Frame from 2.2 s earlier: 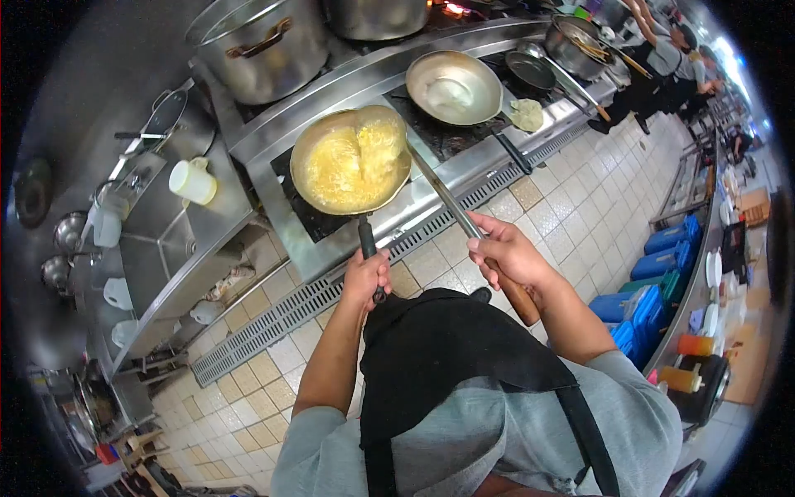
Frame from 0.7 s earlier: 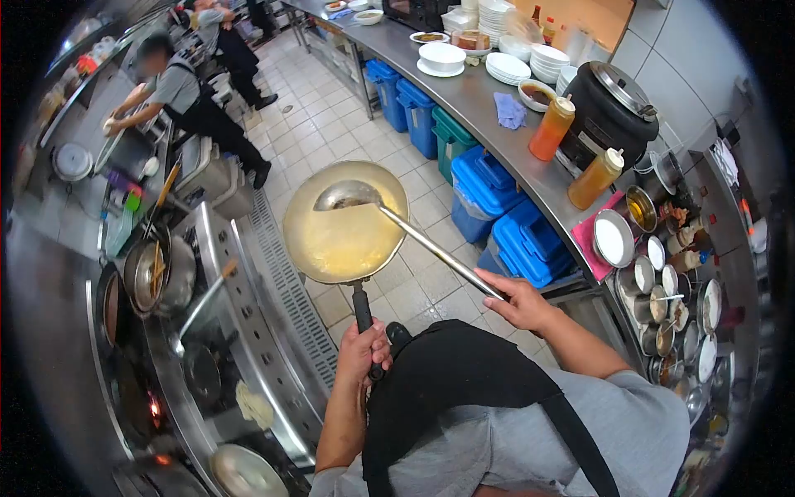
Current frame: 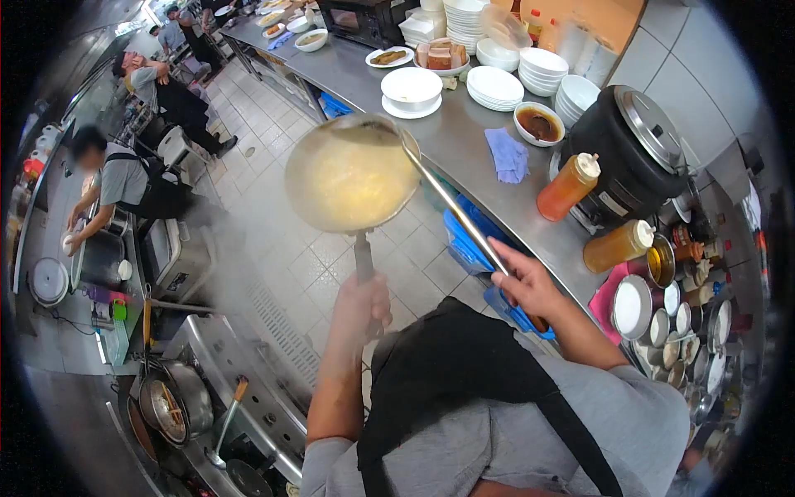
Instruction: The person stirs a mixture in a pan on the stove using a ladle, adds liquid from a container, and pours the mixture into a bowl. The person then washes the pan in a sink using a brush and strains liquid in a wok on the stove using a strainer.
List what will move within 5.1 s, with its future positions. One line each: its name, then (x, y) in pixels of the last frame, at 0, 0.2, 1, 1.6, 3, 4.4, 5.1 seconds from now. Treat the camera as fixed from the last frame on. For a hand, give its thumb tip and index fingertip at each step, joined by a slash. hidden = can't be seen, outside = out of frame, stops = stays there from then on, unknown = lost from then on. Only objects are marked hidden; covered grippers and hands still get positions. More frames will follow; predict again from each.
metal pan with black handle: (353, 175) (348, 127) (351, 46) (367, 38) (386, 26) (374, 19) (511, 187)
long metal ladle with wooden handle: (445, 199) (439, 145) (419, 79) (430, 57) (444, 69) (438, 98) (490, 271)
left hand: (381, 274)/(376, 281) (373, 215)/(367, 221) (339, 106)/(336, 110) (339, 99)/(334, 101) (328, 81)/(322, 80) (327, 78)/(325, 78) (383, 214)/(388, 210)
right hand: (496, 280)/(490, 242) (483, 221)/(478, 184) (425, 136)/(438, 111) (442, 104)/(450, 80) (470, 110)/(462, 86) (418, 157)/(437, 141) (406, 330)/(442, 320)

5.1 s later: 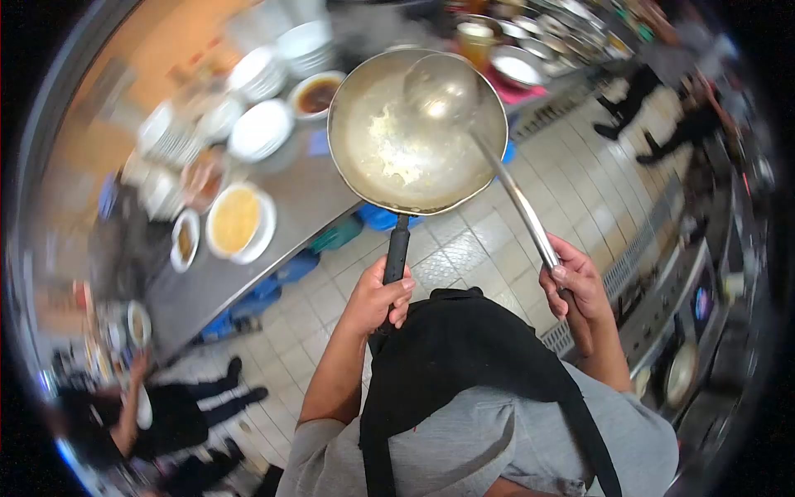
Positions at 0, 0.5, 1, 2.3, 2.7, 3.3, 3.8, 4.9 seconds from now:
metal pan with black handle: (416, 133) (612, 181) (660, 171) (718, 192) (731, 209) (742, 220) (735, 251) (712, 271)
long metal ladle with wooden handle: (503, 178) (615, 270) (646, 241) (701, 216) (715, 233) (731, 250) (725, 262) (729, 246)
left hand: (409, 283)/(402, 276) (576, 245)/(571, 242) (629, 175)/(625, 174) (703, 164)/(701, 164) (720, 185)/(719, 184) (734, 198)/(733, 197) (733, 234)/(732, 231) (740, 303)/(731, 303)
right hand: (553, 268)/(537, 235) (652, 212)/(649, 206) (700, 170)/(697, 170) (722, 211)/(716, 212) (730, 219)/(728, 219) (743, 225)/(742, 232) (740, 237)/(737, 243) (744, 228)/(740, 234)

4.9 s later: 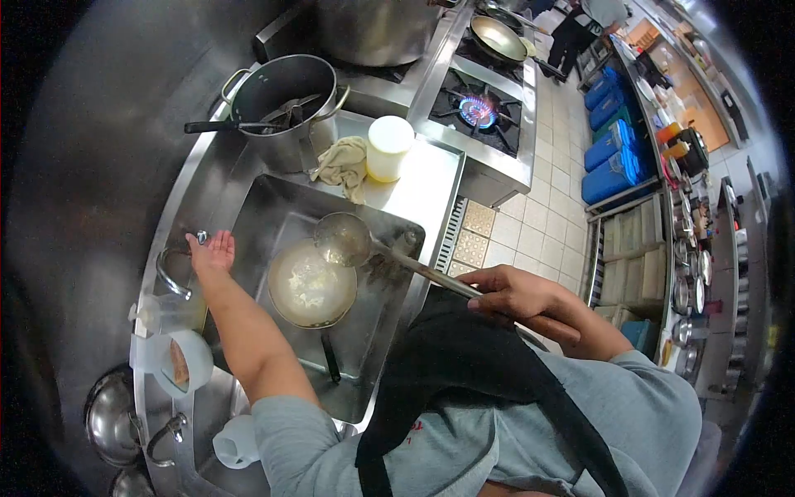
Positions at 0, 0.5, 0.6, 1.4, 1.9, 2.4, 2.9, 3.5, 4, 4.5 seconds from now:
long metal ladle with wooden handle: (420, 270) (413, 273) (403, 276) (362, 270) (362, 270) (362, 270) (362, 270) (362, 270) (355, 274) (348, 306)
left hand: (190, 229)/(213, 235) (230, 264)/(235, 261) (246, 277)/(250, 275) (302, 314)/(298, 311) (388, 289)/(372, 290) (402, 288)/(387, 291) (406, 285)/(393, 285) (419, 278)/(401, 274) (316, 335)/(313, 329) (293, 340)/(293, 337)
right hand: (473, 304)/(456, 284) (443, 293)/(433, 290) (429, 291)/(423, 293) (479, 261)/(469, 264) (542, 168)/(538, 163) (525, 142)/(520, 138) (523, 140)/(515, 145) (503, 218)/(499, 223) (419, 220)/(417, 219) (372, 318)/(378, 319)

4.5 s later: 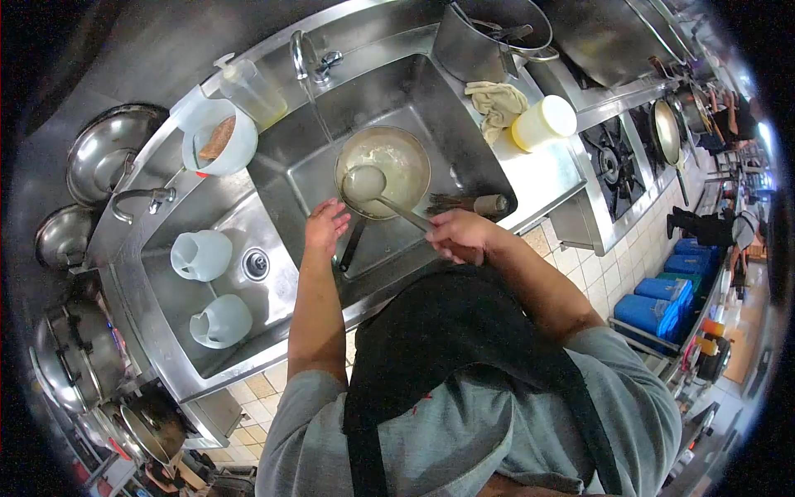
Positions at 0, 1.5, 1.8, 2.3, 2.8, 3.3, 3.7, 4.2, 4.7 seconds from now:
long metal ladle with wooden handle: (404, 212) (412, 190) (407, 182) (392, 188) (398, 192) (411, 196) (407, 196) (425, 191) (435, 177)
left hand: (335, 201)/(335, 199) (338, 97)/(341, 91) (330, 98)/(324, 105) (328, 122)/(338, 127) (381, 142)/(338, 133) (323, 117)/(337, 123) (316, 109)/(323, 113) (332, 114)/(323, 107) (344, 120)/(342, 125)
right hand: (430, 234)/(431, 239) (452, 238)/(438, 230) (446, 230)/(431, 222) (419, 214)/(402, 216) (400, 209)/(390, 213) (458, 243)/(442, 233) (444, 243)/(428, 226) (468, 244)/(448, 229) (472, 242)/(460, 209)

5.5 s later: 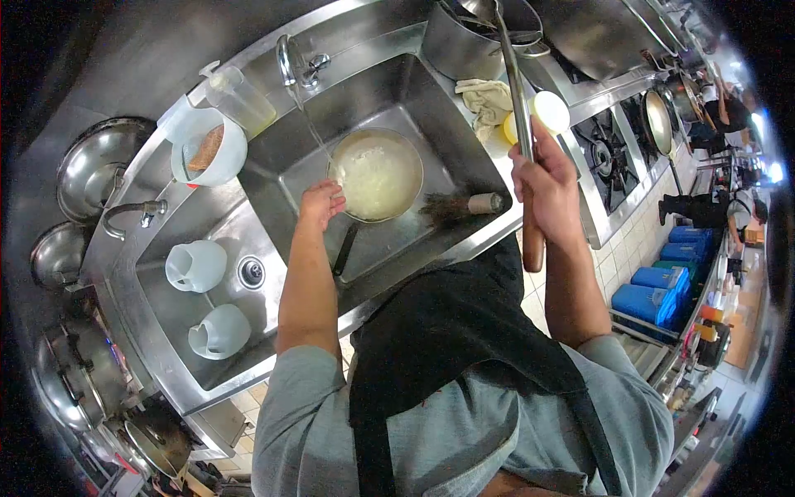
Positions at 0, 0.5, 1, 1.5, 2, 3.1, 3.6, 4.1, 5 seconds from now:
metal pan with black handle: (375, 176) (375, 176) (375, 176) (373, 170) (369, 190) (359, 200) (335, 212) (336, 211) (346, 201)
long metal ladle with wooden handle: (518, 112) (490, 47) stops
bamboo wok brush: (463, 206) (463, 206) (463, 206) (463, 206) (457, 206) (401, 209) (350, 226) (366, 197) (362, 224)
left hand: (335, 183)/(332, 179) (322, 119)/(321, 123) (345, 223)/(335, 222) (362, 252)/(350, 251) (366, 264)/(356, 276) (351, 265)/(350, 275) (357, 266)/(350, 278) (356, 264)/(348, 275) (355, 266)/(343, 271)
right hand: (523, 160)/(526, 118) (548, 106)/(520, 99) (503, 201)/(501, 195) (524, 225)/(525, 219) (473, 202)/(477, 192) (434, 217)/(414, 196) (382, 236)/(372, 216) (389, 222)/(379, 201) (395, 241)/(379, 220)

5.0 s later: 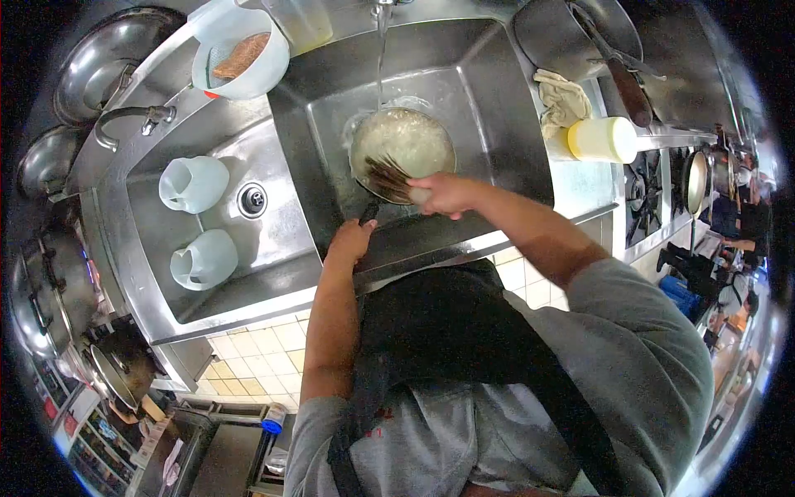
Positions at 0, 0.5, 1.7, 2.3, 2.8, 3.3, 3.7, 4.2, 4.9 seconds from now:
bamboo wok brush: (400, 183) (425, 156) (448, 181) (445, 168) (427, 183) (440, 162) (395, 157) (415, 184) (419, 177)
right hand: (429, 209)/(414, 181) (441, 188)/(429, 159) (468, 210)/(456, 185) (473, 174)/(457, 166) (453, 198)/(444, 174) (454, 197)/(442, 168) (396, 185)/(409, 158) (442, 196)/(433, 178) (442, 199)/(438, 174)

